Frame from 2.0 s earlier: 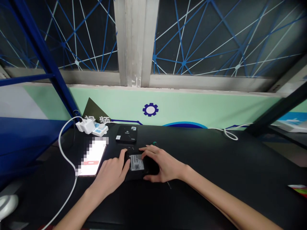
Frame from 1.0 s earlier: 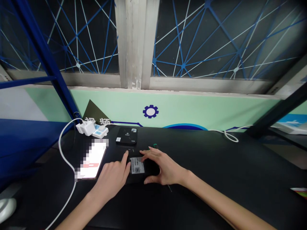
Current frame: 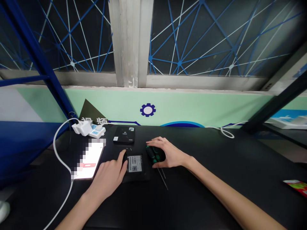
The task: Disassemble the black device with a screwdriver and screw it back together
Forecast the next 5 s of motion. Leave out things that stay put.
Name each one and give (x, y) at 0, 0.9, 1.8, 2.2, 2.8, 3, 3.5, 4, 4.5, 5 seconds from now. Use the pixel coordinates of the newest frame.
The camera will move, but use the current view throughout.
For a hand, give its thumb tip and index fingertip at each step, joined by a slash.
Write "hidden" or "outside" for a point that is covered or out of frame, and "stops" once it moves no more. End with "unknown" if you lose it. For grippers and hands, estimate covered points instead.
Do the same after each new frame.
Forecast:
green and black screwdriver: (158, 158) (162, 136) (148, 146) (150, 144) (146, 148) (146, 150) (151, 145) (144, 147) (154, 143) (161, 144)
left hand: (124, 161)/(123, 150) (124, 162)/(125, 150) (125, 161)/(124, 150) (125, 162)/(124, 149) (122, 160)/(123, 153) (122, 160)/(124, 154) (123, 160)/(127, 158) stops
right hand: (153, 169)/(146, 146) (160, 137)/(168, 125) (149, 147)/(150, 144) (153, 144)/(153, 141) (149, 148)/(149, 144) (148, 149)/(149, 145) (153, 142)/(154, 142) (148, 147)/(146, 144) (161, 136)/(158, 140) (166, 135)/(165, 140)

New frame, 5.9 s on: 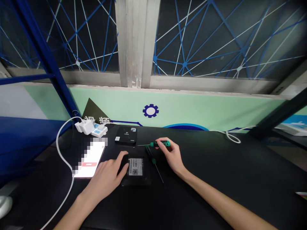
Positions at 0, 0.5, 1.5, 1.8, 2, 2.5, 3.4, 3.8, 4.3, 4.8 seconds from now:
black drive with white label: (136, 171) (137, 171) (130, 164) (130, 164) (130, 164) (131, 165) (137, 164) stops
green and black screwdriver: (153, 144) (152, 144) (155, 153) (154, 155) (154, 155) (153, 141) (153, 139) (154, 138) (153, 140) (162, 143)
left hand: (126, 163)/(127, 154) (127, 163)/(127, 154) (120, 157)/(120, 150) (121, 157)/(120, 150) (126, 160)/(120, 149) (127, 163)/(121, 151) (132, 152)/(134, 148) (133, 151)/(135, 147) (134, 151)/(135, 149) (133, 149)/(129, 149)
right hand: (158, 141)/(157, 142) (157, 142)/(156, 142) (159, 141)/(157, 147) (157, 143)/(156, 150) (157, 144)/(155, 150) (159, 139)/(157, 139) (158, 140)/(156, 138) (159, 140)/(157, 137) (158, 141)/(155, 139) (168, 138)/(166, 138)

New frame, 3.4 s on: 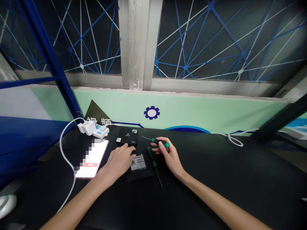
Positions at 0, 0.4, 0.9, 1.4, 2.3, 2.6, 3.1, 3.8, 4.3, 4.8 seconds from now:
green and black screwdriver: (154, 141) (155, 140) (153, 142) (163, 145) (154, 142) (151, 143) (151, 144) (149, 145) (150, 141) (151, 142)
right hand: (159, 142)/(157, 140) (160, 142)/(158, 139) (159, 143)/(156, 140) (169, 140)/(167, 140) (151, 144)/(149, 140) (147, 148)/(146, 149) stops

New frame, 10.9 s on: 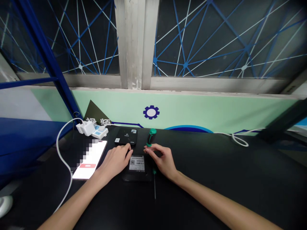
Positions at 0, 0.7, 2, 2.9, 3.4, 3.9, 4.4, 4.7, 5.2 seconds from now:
green and black screwdriver: (149, 144) (149, 145) (149, 145) (150, 145) (155, 142) (157, 142) (158, 141) (158, 140) (152, 143)
right hand: (146, 149)/(144, 151) (147, 149)/(144, 151) (146, 149)/(147, 151) (146, 149)/(146, 152) (150, 146)/(148, 147) (150, 144)/(150, 145) (151, 143)/(151, 144) (152, 143)/(152, 145) (148, 147)/(147, 149)

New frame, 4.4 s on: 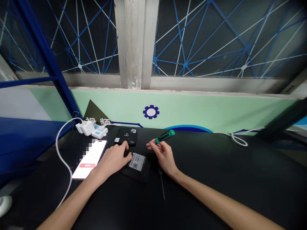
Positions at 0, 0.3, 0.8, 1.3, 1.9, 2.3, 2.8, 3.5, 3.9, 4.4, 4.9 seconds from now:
green and black screwdriver: (157, 141) (158, 139) (152, 142) stops
right hand: (151, 143)/(150, 144) (152, 143)/(151, 144) (148, 146)/(147, 149) (147, 146)/(146, 148) (148, 146)/(146, 148) (147, 146)/(146, 148) (147, 146)/(148, 150) (147, 146)/(147, 147) (147, 146)/(147, 150) (149, 145)/(147, 147) (148, 146)/(148, 147)

